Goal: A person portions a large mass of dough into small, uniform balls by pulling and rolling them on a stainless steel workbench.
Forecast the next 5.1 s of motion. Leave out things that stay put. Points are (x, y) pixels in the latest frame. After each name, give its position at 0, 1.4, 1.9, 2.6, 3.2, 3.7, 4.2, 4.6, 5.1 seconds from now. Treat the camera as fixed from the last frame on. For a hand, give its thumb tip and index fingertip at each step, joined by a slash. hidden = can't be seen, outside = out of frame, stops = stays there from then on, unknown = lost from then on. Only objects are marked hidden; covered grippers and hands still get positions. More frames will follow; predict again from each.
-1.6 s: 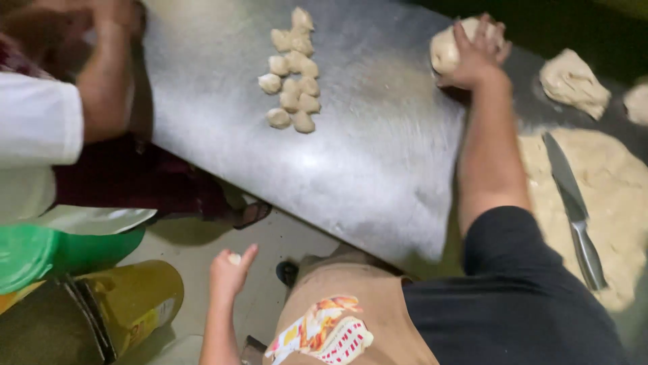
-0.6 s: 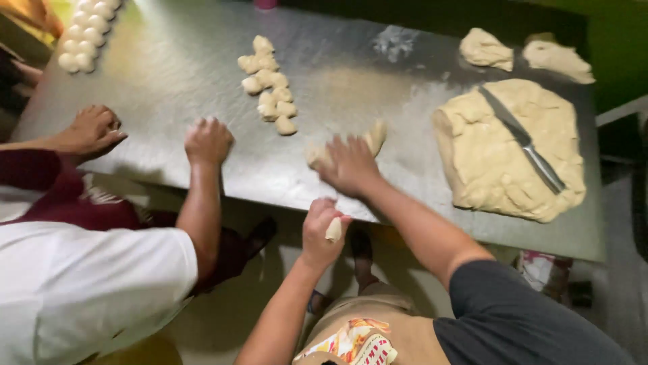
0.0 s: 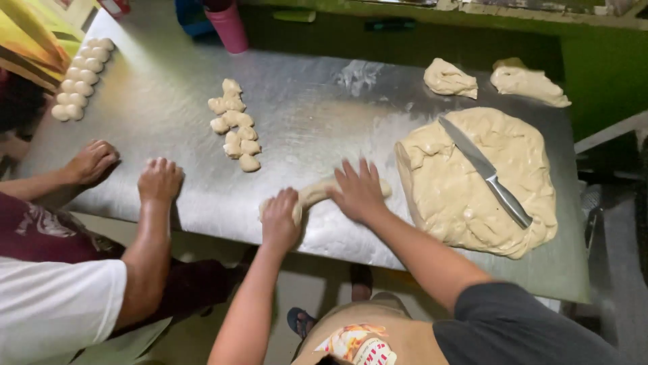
rounded dough chunk: (322, 192) (292, 237) (285, 224) (259, 230) (279, 213) (277, 219) (258, 216) (273, 222) (266, 218)
left hand: (304, 204)/(297, 192) (347, 231)/(335, 206) (271, 191)/(262, 195) (300, 177)/(296, 180) (275, 172)/(237, 144) (273, 176)/(275, 185) (277, 193)/(268, 181) (269, 159)/(277, 173) (265, 176)/(239, 145)
right hand: (326, 192)/(335, 170) (336, 230)/(329, 221) (288, 210)/(287, 215) (271, 174)/(279, 174) (269, 175)/(268, 182) (252, 183)/(282, 193) (251, 173)/(247, 177) (251, 164)/(276, 174) (255, 175)/(268, 182)

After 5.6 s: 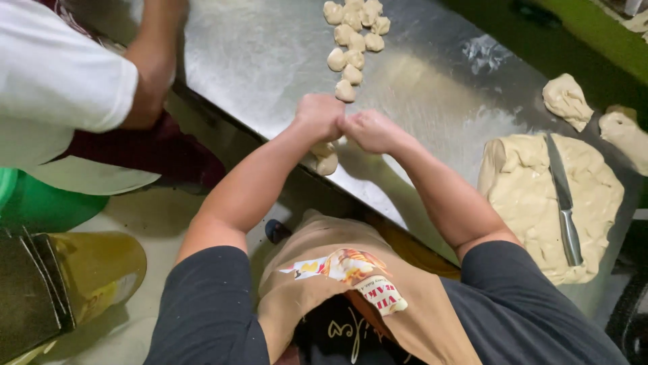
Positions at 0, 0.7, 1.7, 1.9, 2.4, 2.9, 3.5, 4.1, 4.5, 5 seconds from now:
rounded dough chunk: (324, 157) (352, 129) (330, 161) (326, 167) (353, 139) (347, 120) (352, 132) (357, 145) (311, 159) (342, 149)
left hand: (344, 123)/(334, 122) (369, 129)/(364, 114) (365, 128)/(358, 133) (354, 123)/(348, 133) (368, 144)/(360, 126) (367, 118)/(338, 121) (369, 133)/(357, 133) (365, 154)/(359, 127) (356, 145)/(342, 146) (353, 165)/(345, 139)
right hand: (345, 122)/(352, 139) (372, 111)/(362, 106) (368, 107)/(360, 110) (358, 126)/(364, 146) (369, 120)/(362, 118) (371, 179)/(364, 162) (362, 112)/(362, 135) (372, 145)/(363, 131) (372, 161)/(373, 171) (350, 143)/(347, 141)

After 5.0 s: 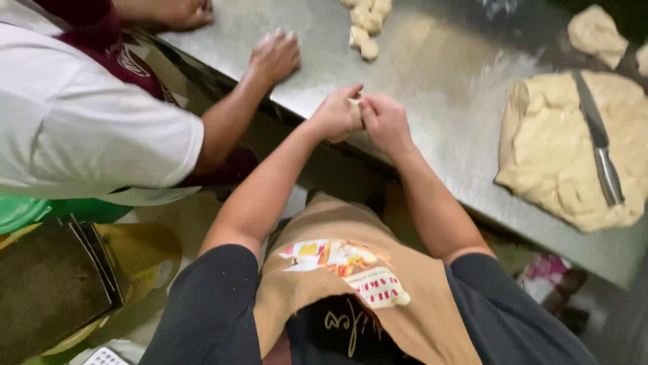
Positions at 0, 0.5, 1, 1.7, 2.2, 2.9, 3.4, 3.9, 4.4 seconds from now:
rounded dough chunk: (353, 112) (293, 135) (357, 123) (352, 113) (346, 114) (338, 116) (303, 132) (345, 136) (392, 140)
folded dough chunk: (597, 35) (597, 35) (597, 35) (597, 35) (597, 35) (597, 35) (597, 35) (574, 20) (548, 3)
left hand: (365, 128)/(356, 103) (328, 113)/(322, 115) (369, 135)/(367, 131) (351, 126)/(334, 79) (346, 115)/(340, 123) (349, 126)/(333, 117) (297, 131)/(294, 139) (273, 282)/(266, 293) (412, 132)/(396, 128)
right hand: (360, 102)/(358, 102) (330, 189)/(345, 188) (366, 110)/(356, 107) (354, 98)/(355, 96) (339, 105)/(353, 123) (349, 104)/(336, 103) (302, 143)/(310, 129) (578, 67)/(579, 57) (553, 12)/outside

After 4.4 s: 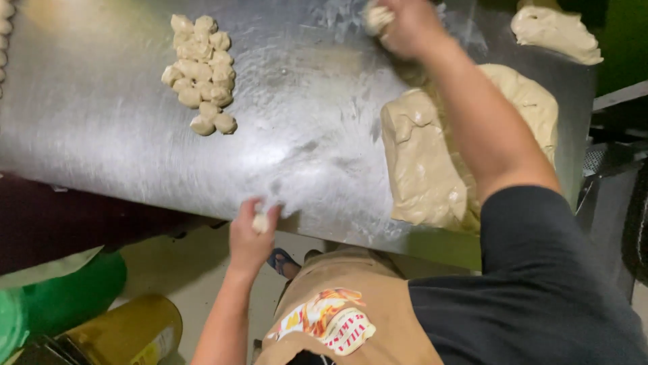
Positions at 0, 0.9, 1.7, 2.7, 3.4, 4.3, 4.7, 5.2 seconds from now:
rounded dough chunk: (260, 222) (303, 272) hidden hidden hidden hidden hidden hidden
folded dough chunk: (381, 18) (309, 205) (288, 168) (259, 218) (223, 202) (229, 208) (214, 215) (219, 218)
left hand: (275, 208)/(265, 204) (310, 227)/(308, 221) (242, 154)/(217, 141) (316, 201)/(315, 199) (189, 187)/(198, 191) (203, 174)/(203, 179) (208, 193)/(171, 172) (189, 180)/(190, 189)
right hand: (386, 28)/(373, 17) (291, 189)/(293, 163) (305, 128)/(321, 103) (316, 216)/(304, 206) (232, 264)/(246, 266) (215, 249)/(216, 250) (199, 186)/(187, 186) (190, 230)/(216, 222)

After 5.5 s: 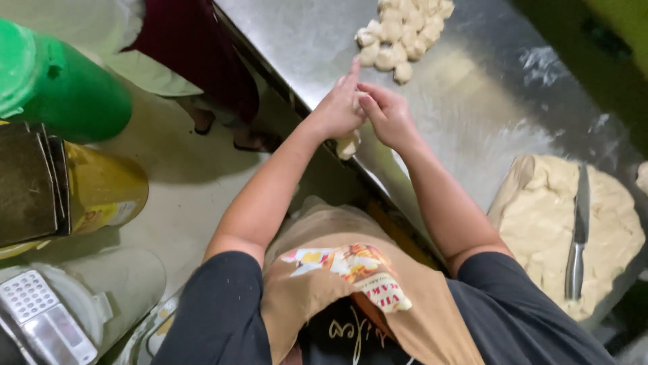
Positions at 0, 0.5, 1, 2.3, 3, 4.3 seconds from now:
folded dough chunk: (347, 137) (322, 129) hidden (275, 158) (339, 141) (342, 150)
left hand: (359, 115)/(353, 58) (368, 115)/(360, 122) (378, 153)/(365, 105) (334, 133)/(327, 134) (350, 149)/(347, 140) (334, 153)/(327, 154)
right hand: (366, 94)/(360, 87) (367, 107)/(378, 129) (368, 131)/(361, 120) (312, 120)/(335, 135) (359, 134)/(341, 126) (335, 208)/(333, 203)

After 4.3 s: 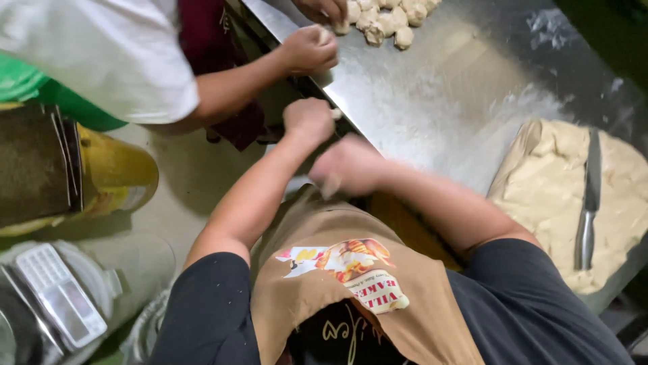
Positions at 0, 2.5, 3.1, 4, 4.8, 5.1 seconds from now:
folded dough chunk: (335, 114) (421, 148) hidden hidden hidden hidden
oblong dough chunk: hidden (579, 107) (427, 108) (390, 118) (355, 117) (359, 124)
left hand: (327, 116)/(321, 119) (435, 151)/(450, 128) (423, 86)/(436, 71) (442, 138)/(441, 115) (370, 108)/(357, 37) (396, 100)/(391, 102)
right hand: (324, 162)/(324, 159) (583, 123)/(595, 127) unknown

